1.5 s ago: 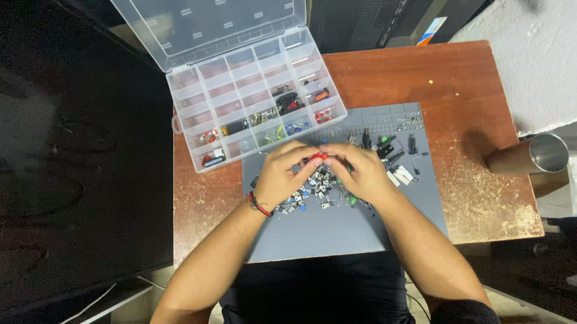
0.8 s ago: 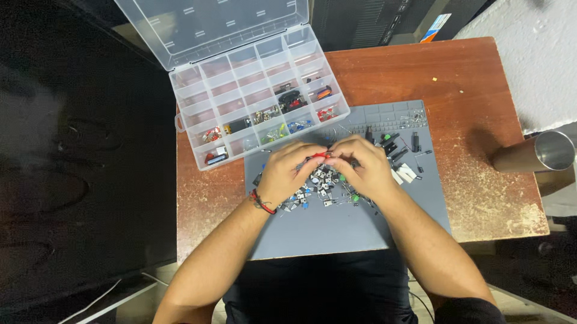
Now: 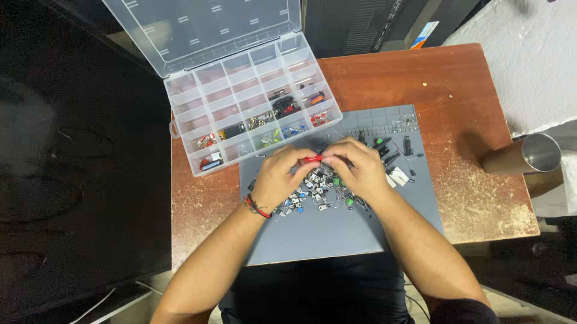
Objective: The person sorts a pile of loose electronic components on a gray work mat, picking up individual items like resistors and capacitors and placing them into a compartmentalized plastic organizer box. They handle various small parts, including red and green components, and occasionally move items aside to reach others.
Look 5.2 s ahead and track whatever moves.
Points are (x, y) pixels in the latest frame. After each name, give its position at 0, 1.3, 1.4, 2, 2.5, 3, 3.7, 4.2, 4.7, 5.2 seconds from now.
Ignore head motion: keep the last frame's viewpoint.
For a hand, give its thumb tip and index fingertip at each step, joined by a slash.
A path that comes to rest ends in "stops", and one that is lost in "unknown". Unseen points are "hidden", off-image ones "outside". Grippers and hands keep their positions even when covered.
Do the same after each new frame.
small red plastic clip sleeve: (311, 159) (260, 104) (256, 100) stops
left hand: (317, 162)/(315, 154) (239, 112)/(240, 110) (236, 110)/(237, 108) (315, 159)/(317, 149) stops

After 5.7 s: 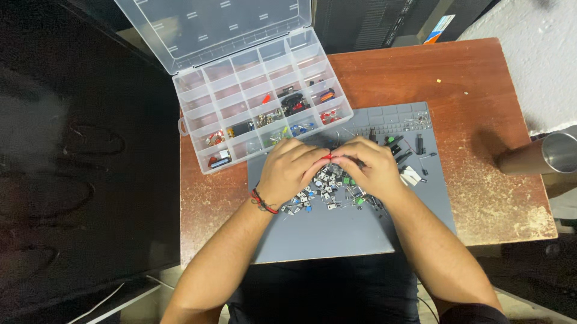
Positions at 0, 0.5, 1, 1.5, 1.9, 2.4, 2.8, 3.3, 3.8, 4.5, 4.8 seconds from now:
dark red plastic clip sleeve: (328, 157) (327, 157) (326, 158) (327, 158) (327, 158) (327, 158) (328, 158) (323, 157) (292, 124) hidden hidden
left hand: (327, 159)/(329, 152) (325, 160)/(328, 154) (328, 161)/(329, 152) (325, 159)/(327, 154) (327, 159)/(327, 153) (326, 159)/(328, 154) (326, 159)/(327, 154) (326, 161)/(326, 150) (286, 131)/(286, 129) (247, 113)/(256, 101) (275, 142)/(278, 130)
right hand: (334, 156)/(332, 154) (334, 157)/(332, 154) (336, 155)/(333, 153) (338, 154)/(334, 155) (338, 153)/(333, 152) (336, 156)/(333, 153) (335, 157)/(333, 154) (337, 155)/(335, 152) (347, 150)/(353, 135) (352, 148)/(357, 133) (377, 137)/(384, 129)

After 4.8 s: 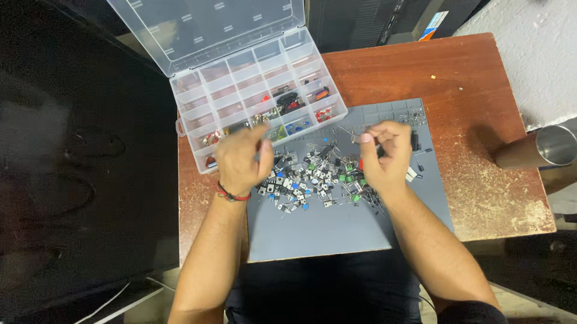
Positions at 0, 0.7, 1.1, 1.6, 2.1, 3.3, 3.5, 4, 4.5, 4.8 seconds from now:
bright red plastic clip sleeve: (362, 165) (362, 165) (361, 163) (358, 161) (329, 163) (329, 159) (329, 159) (323, 162) (327, 163) (330, 160)
left hand: (269, 140)/(272, 128) (334, 189)/(322, 183) (332, 185)/(322, 183) (329, 183)/(319, 182) (326, 170)/(328, 158) (320, 162)/(326, 159) (322, 163)/(327, 161) (321, 165)/(326, 156) (322, 166)/(325, 162) (322, 164)/(324, 161)
right hand: (370, 134)/(376, 126) (366, 152)/(360, 146) (361, 168)/(362, 154) (359, 166)/(362, 159) (335, 162)/(332, 158) (332, 162)/(331, 155) (330, 162)/(327, 156) (329, 162)/(326, 157) (330, 167)/(326, 161) (332, 163)/(329, 159)

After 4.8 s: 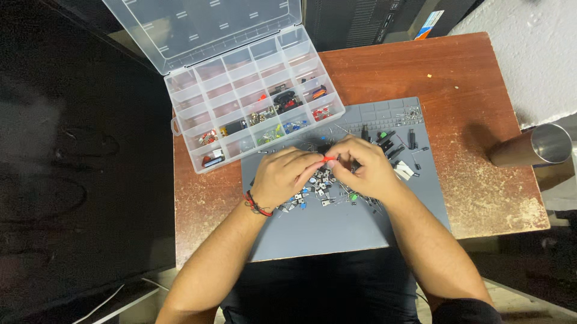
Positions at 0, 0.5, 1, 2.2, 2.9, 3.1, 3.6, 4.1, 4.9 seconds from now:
right hand: (331, 161)/(328, 158) (330, 161)/(327, 158) (330, 161)/(328, 159) (327, 162)/(323, 156) (332, 157)/(330, 148) (331, 156)/(328, 144) (330, 155)/(327, 151) stops

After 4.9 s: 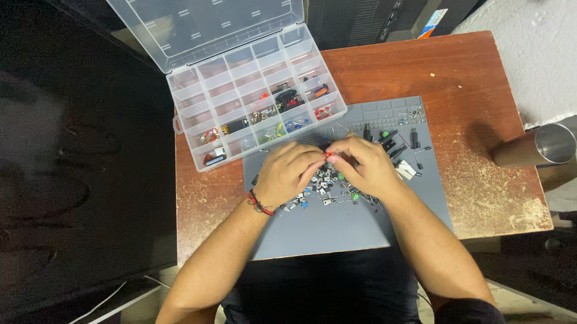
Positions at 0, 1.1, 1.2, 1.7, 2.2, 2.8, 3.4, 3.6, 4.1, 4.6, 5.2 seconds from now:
bright red plastic clip sleeve: (328, 155) (249, 94) (253, 97) stops
left hand: (322, 160)/(325, 158) (259, 113)/(250, 103) (258, 113)/(250, 102) (278, 134)/(276, 132) (290, 176)/(282, 174) (293, 173)/(286, 174) (304, 152)/(316, 145) (280, 141)/(292, 129) (281, 164)/(280, 166) (287, 170)/(290, 162) (297, 173)/(299, 167)
right hand: (331, 156)/(328, 151) (333, 156)/(329, 154) (332, 156)/(329, 155) (339, 149)/(337, 148) (340, 147)/(340, 146) (340, 149)/(338, 146) (331, 157)/(328, 154) (335, 155)/(330, 153) (332, 156)/(329, 150) (330, 156)/(328, 153) (320, 179)/(313, 183)

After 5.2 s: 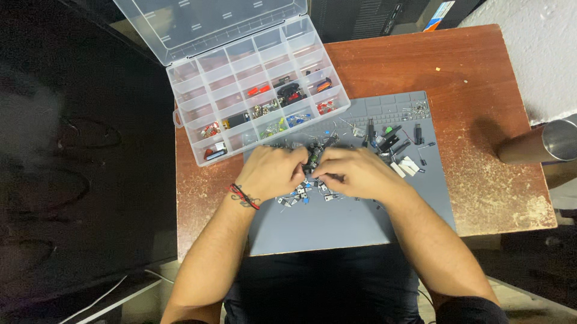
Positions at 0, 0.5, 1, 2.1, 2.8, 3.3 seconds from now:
left hand: (299, 168)/(301, 162) (300, 166)/(298, 162) (298, 149)/(287, 157) (320, 156)/(321, 154) (302, 160)/(298, 160) (307, 163)/(302, 168)
right hand: (322, 174)/(315, 178) (322, 173)/(323, 175) (322, 164)/(321, 168) (326, 153)/(322, 146) (382, 114)/(378, 109) (386, 111)/(382, 108)

